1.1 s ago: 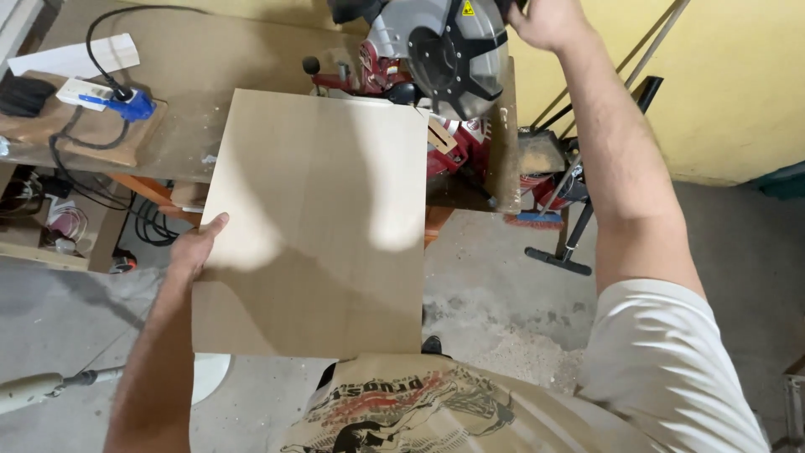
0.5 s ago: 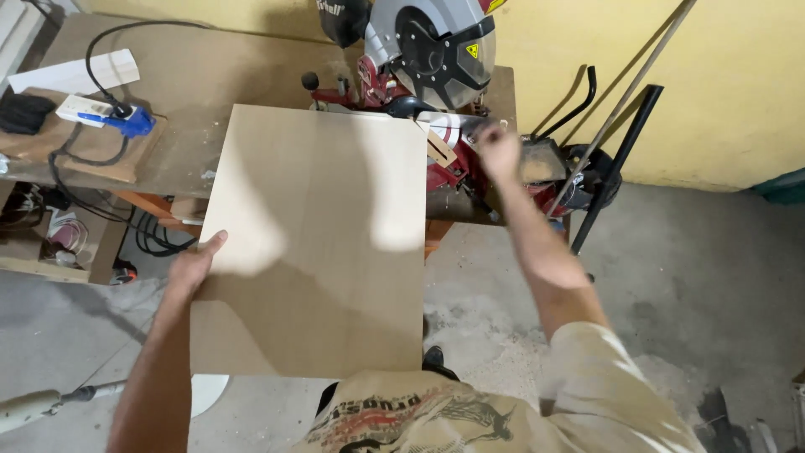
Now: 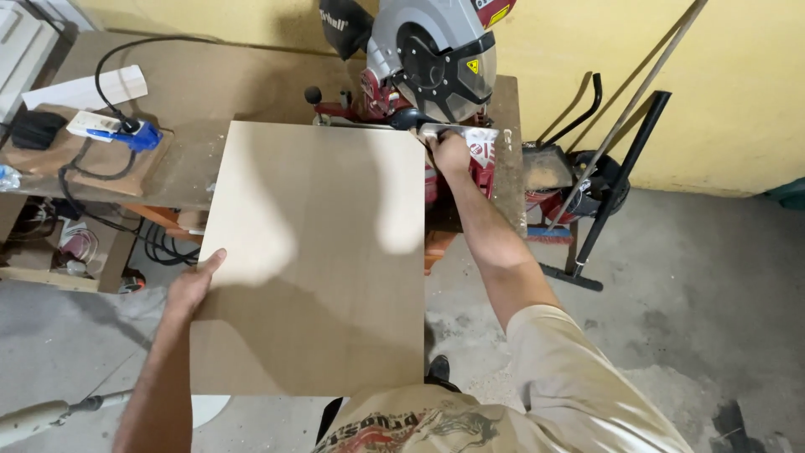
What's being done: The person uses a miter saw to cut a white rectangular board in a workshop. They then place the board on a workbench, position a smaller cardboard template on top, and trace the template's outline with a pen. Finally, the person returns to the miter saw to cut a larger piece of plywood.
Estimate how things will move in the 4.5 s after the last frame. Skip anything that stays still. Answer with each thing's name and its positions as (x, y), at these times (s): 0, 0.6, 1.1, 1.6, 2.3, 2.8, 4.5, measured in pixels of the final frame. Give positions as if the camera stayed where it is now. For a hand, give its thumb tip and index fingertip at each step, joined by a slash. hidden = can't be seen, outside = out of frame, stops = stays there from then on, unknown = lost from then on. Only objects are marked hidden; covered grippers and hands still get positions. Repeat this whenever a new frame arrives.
large plywood board: (314, 258) (295, 253) (292, 257) (314, 255) (314, 256) (319, 273) (304, 246)
small plywood corner offcut: (425, 138) (477, 351) hidden hidden hidden hidden hidden
left hand: (226, 252)/(200, 273) (219, 253)/(192, 278) (217, 260)/(186, 289) (226, 256)/(204, 283) (224, 258)/(205, 280) (190, 309)/(208, 325) (204, 338)/(211, 322)
right hand: (429, 138)/(438, 141) (480, 352)/(485, 356) (447, 302)/(434, 322) (456, 355)/(448, 373) (434, 274)/(416, 281) (423, 297)/(412, 311) (503, 17)/outside

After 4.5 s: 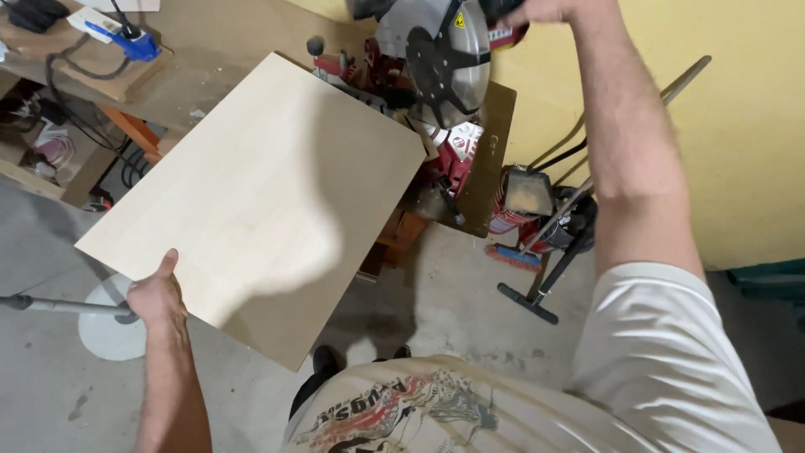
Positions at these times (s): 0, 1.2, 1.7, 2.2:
red and silver miter saw: (436, 63) (439, 91) stops
left hand: (136, 271)/(149, 257) (178, 262)/(166, 281) (175, 256)/(163, 285) (174, 255)/(158, 291)
right hand: (499, 24)/(517, 8) (497, 105)/(496, 92) (497, 113)/(497, 99) (500, 114)/(497, 101)

